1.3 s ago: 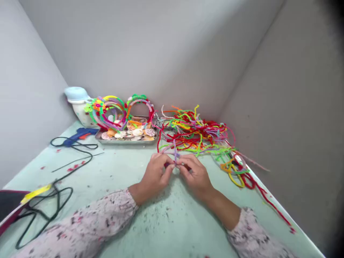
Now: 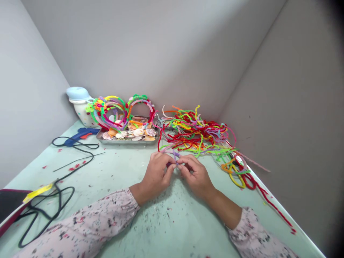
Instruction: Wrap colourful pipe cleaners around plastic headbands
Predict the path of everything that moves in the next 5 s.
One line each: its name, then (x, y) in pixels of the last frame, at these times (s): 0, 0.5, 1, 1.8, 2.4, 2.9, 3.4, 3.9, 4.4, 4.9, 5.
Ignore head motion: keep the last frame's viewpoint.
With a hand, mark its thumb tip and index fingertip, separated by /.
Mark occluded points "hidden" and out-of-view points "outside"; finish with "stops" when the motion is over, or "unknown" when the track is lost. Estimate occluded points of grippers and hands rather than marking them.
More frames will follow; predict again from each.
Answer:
left hand: (175, 165)/(176, 166) (176, 167)/(177, 167) (175, 166)/(176, 167) (176, 167)/(177, 168) (175, 165)/(178, 164) (175, 164)/(178, 167) (176, 165)/(177, 167) (172, 160)/(174, 162) (167, 155)/(169, 155) (170, 159)/(172, 159) (171, 159)/(173, 159)
right hand: (180, 165)/(176, 163) (180, 165)/(178, 167) (181, 163)/(179, 166) (181, 164)/(179, 170) (184, 159)/(182, 159) (183, 161)/(181, 162) (183, 161)/(180, 161) (192, 153)/(186, 153) (185, 160)/(181, 156) (178, 166)/(175, 163) (180, 165)/(176, 163)

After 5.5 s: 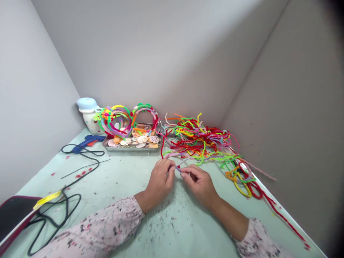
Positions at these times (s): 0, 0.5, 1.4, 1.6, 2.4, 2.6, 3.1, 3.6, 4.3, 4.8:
purple pipe cleaner: (179, 171) (179, 172) (184, 180) (184, 180) (182, 185) (183, 185) (184, 180) (187, 180) (192, 179) (191, 171)
left hand: (173, 167)/(176, 169) (172, 167)/(175, 168) (176, 171)/(179, 175) (177, 171)/(179, 175) (176, 172)/(178, 177) (175, 172)/(178, 177) (177, 175)/(179, 174) stops
right hand: (183, 173)/(180, 172) (183, 173)/(180, 174) (188, 164)/(188, 173) (188, 164)/(188, 173) (186, 164)/(186, 171) (186, 165)/(186, 171) (187, 164)/(188, 171) (189, 163)/(187, 169) (187, 164)/(188, 171) (187, 166)/(188, 172)

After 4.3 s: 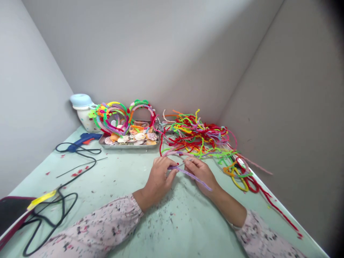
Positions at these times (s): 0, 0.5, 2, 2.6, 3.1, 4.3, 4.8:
purple pipe cleaner: (190, 175) (190, 167) (180, 152) (180, 152) (176, 149) (178, 149) (180, 149)

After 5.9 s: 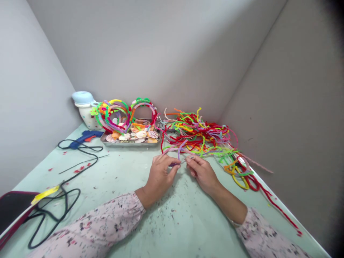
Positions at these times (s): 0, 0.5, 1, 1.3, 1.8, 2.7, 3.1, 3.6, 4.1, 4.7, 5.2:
purple pipe cleaner: (180, 149) (179, 154) (180, 155) (181, 155) (182, 165) (182, 171) (183, 176) (183, 171) (184, 178) (183, 178) (183, 181)
left hand: (179, 166)/(181, 164) (179, 166)/(180, 165) (179, 166)/(180, 164) (179, 166)/(180, 165) (179, 166)/(180, 165) (177, 166)/(178, 167) (177, 165)/(178, 166) (179, 166)/(179, 167) (178, 166)/(178, 169) stops

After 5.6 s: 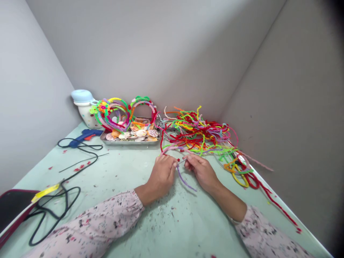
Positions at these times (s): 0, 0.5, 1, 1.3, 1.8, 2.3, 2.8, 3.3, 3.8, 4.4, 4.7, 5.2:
purple pipe cleaner: (183, 181) (182, 179) (183, 177) (183, 177) (184, 176) (185, 177) (187, 176) (188, 174) (188, 170) (188, 168) (187, 164) (186, 161)

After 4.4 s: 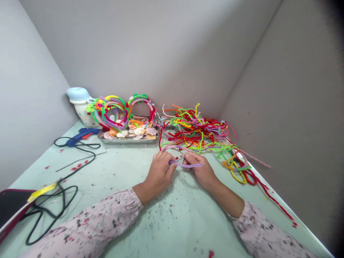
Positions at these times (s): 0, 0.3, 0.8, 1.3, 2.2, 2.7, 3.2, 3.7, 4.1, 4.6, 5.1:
purple pipe cleaner: (186, 166) (185, 161) (184, 158) (181, 153) (180, 153) (177, 149) (175, 149) (180, 152) (180, 152) (176, 149) (179, 151)

